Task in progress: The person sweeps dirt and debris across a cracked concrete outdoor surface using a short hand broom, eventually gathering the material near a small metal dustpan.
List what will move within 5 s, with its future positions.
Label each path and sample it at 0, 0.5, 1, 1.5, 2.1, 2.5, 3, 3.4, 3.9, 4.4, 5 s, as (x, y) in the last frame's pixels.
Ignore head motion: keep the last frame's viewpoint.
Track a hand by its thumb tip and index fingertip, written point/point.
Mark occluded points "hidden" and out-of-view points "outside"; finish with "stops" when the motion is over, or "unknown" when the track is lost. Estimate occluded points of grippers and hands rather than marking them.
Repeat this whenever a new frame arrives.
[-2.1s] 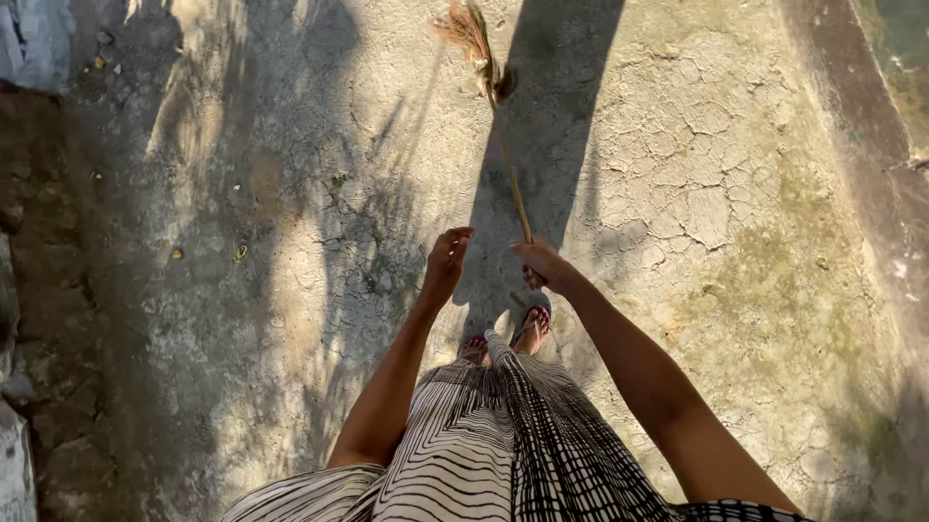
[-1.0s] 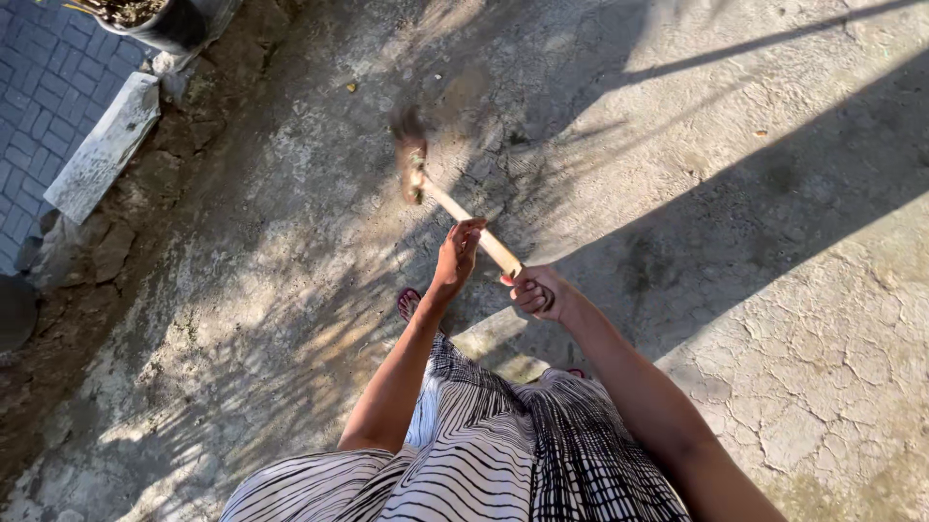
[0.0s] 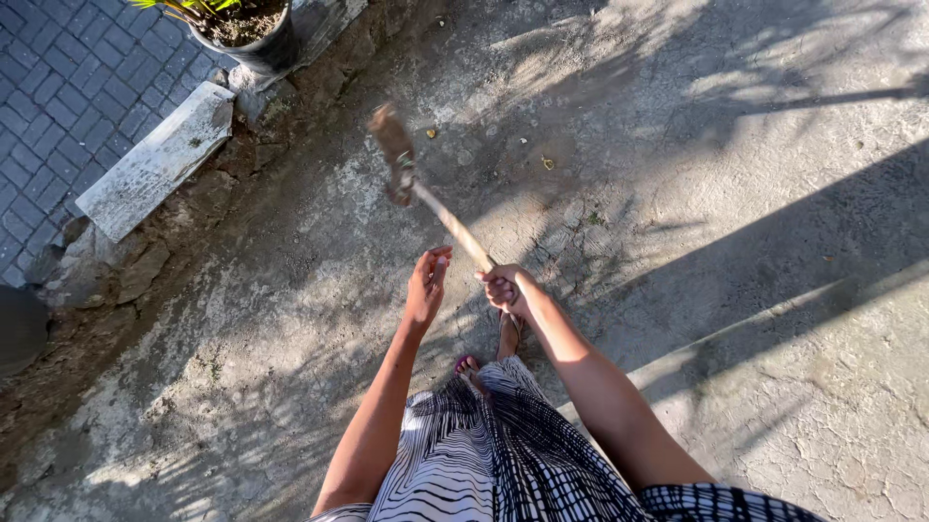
straw broom with wooden handle: (431, 200) (637, 136) (426, 121) (605, 41) outside outside outside outside outside outside (850, 47)
left hand: (442, 261)/(448, 252) (473, 189)/(478, 183) (479, 115)/(483, 111) (486, 66)/(491, 67) outside outside outside outside outside outside outside
right hand: (485, 276)/(482, 277) (595, 204)/(597, 207) (473, 148)/(465, 155) (561, 126)/(564, 125) (560, 52)/(573, 54) outside outside outside outside outside (777, 7)/(781, 48)

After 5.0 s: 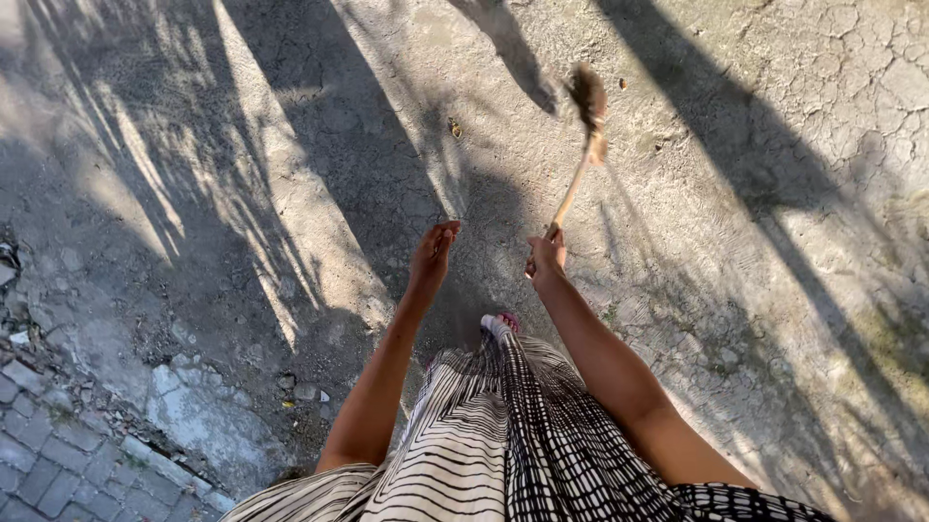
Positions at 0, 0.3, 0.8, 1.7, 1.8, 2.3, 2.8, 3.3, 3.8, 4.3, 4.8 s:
straw broom with wooden handle: (581, 174) (597, 245) (418, 49) (521, 28) (555, 14) (727, 111) outside (704, 1) outside outside outside
left hand: (447, 233)/(455, 225) (433, 220)/(443, 214) (380, 133)/(391, 130) (513, 65)/(516, 62) (530, 59)/(532, 55) (579, 23)/(584, 22) outside outside outside outside outside
right hand: (528, 244)/(557, 227) (536, 245)/(534, 253) (440, 156)/(453, 141) (529, 106)/(537, 97) (566, 114)/(582, 103) (667, 132)/(674, 133) (632, 56)/(650, 43) (636, 55)/(650, 54) outside outside outside

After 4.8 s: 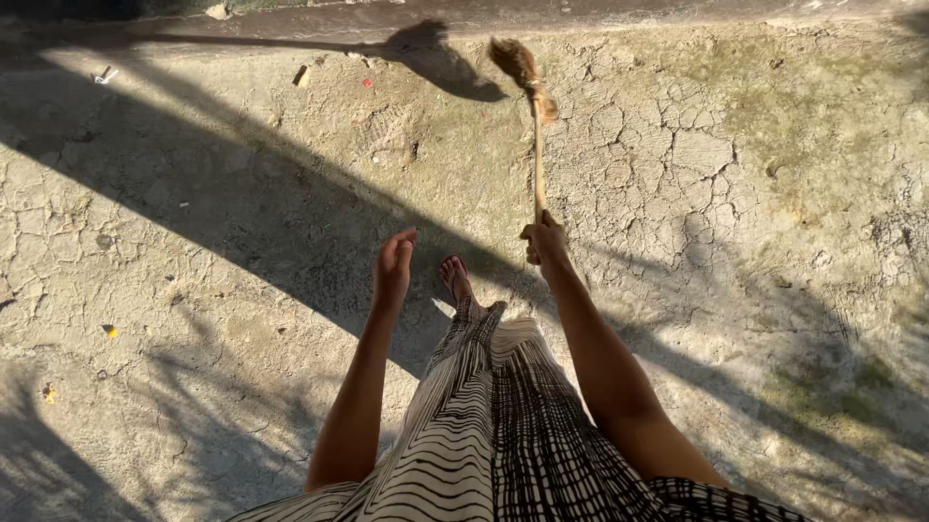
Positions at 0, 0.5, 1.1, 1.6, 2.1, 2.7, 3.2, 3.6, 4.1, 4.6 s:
straw broom with wooden handle: (539, 145) (452, 85) (423, 57) (281, 74) (268, 123) (499, 123) (350, 130) (327, 200) (318, 234) (176, 284)
left hand: (406, 243)/(413, 232) (351, 174)/(357, 168) (330, 164)/(335, 156) (295, 195)/(302, 185) (307, 185)/(312, 177) (369, 220)/(372, 210) (318, 284)/(321, 269) (270, 344)/(263, 331) (202, 408)/(198, 393) (173, 442)/(165, 425)
right hand: (527, 232)/(540, 214) (432, 160)/(440, 156) (438, 150)/(447, 135) (371, 151)/(364, 131) (368, 175)/(365, 145) (468, 186)/(469, 187) (406, 219)/(412, 188) (344, 258)/(348, 258) (336, 312)/(337, 297) (257, 313)/(274, 300)

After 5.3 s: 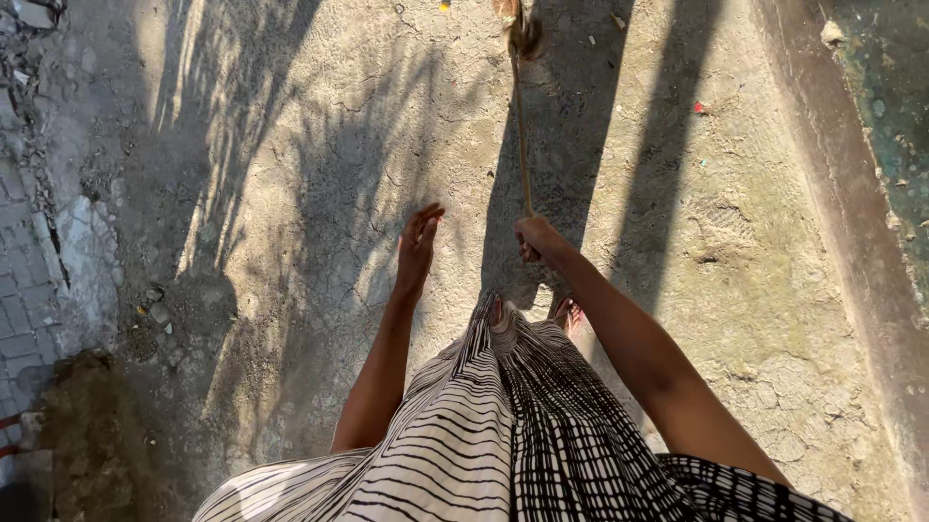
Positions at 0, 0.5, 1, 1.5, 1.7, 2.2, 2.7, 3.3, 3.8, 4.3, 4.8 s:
straw broom with wooden handle: (518, 109) (524, 175) (579, 155) (666, 46) (712, 101) (683, 135) (700, 26) outside (813, 117) outside outside
left hand: (434, 218)/(439, 205) (457, 206)/(458, 190) (524, 170)/(526, 157) (562, 157)/(563, 150) (592, 125)/(596, 117) (583, 55)/(594, 54) (590, 13)/(598, 18) (605, 13)/(610, 18) outside/(688, 1) outside outside
right hand: (516, 227)/(522, 237) (567, 200)/(572, 201) (644, 204)/(653, 201) (665, 151)/(663, 150) (657, 189)/(682, 174) (595, 143)/(610, 149) (612, 112)/(645, 110) (645, 49)/(639, 51) (747, 92)/(753, 96) outside outside

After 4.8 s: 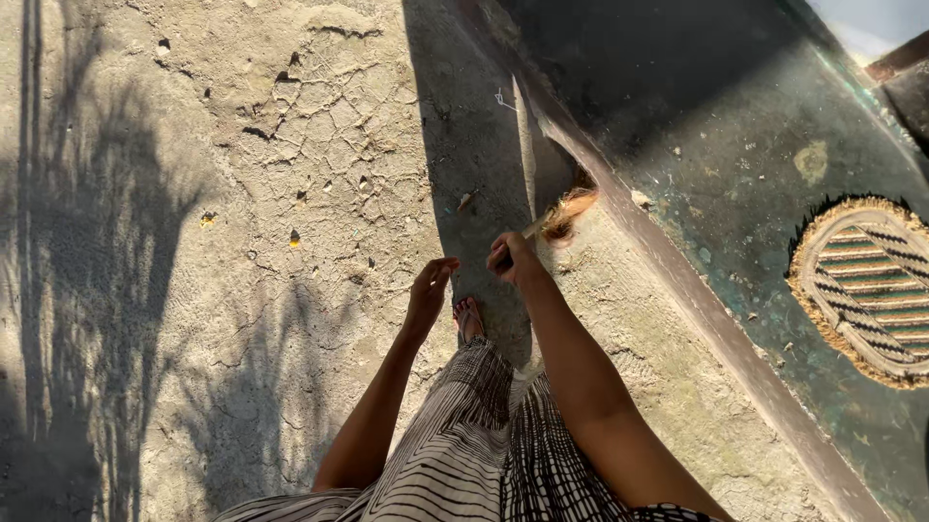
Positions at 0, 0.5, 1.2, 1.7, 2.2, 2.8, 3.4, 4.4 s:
straw broom with wooden handle: (539, 226) (450, 59) (421, 47) (486, 242) (498, 141) (515, 145) (412, 347) (347, 378)
left hand: (446, 269)/(454, 261) (409, 205)/(417, 199) (399, 197)/(406, 190) (492, 243)/(488, 231) (532, 291)/(524, 280) (513, 279)/(506, 267) (441, 325)/(435, 312) (347, 375)/(343, 359)
right hand: (495, 243)/(513, 246) (468, 138)/(481, 140) (488, 134)/(496, 145) (576, 227)/(577, 233) (555, 170)/(557, 166) (567, 159)/(573, 146) (474, 311)/(477, 301) (400, 348)/(402, 343)

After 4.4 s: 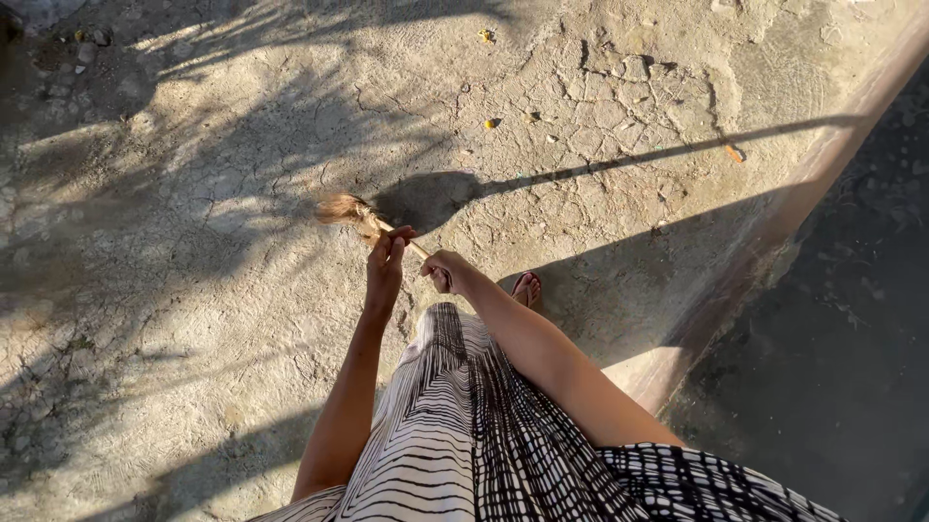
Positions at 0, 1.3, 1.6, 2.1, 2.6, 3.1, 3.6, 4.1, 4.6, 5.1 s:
straw broom with wooden handle: (389, 231) (667, 64) outside outside (610, 9) outside outside outside outside (773, 83)
left hand: (398, 240)/(410, 230) (481, 88)/(490, 84) (463, 13)/(473, 12) outside outside outside outside outside outside outside
right hand: (429, 270)/(434, 269) (600, 145)/(603, 146) (497, 78)/(506, 77) (556, 30)/(562, 33) (593, 57)/(597, 59) (659, 51)/(679, 52) (713, 4)/(737, 15) outside (713, 15)/(730, 35) (689, 46)/(694, 78)

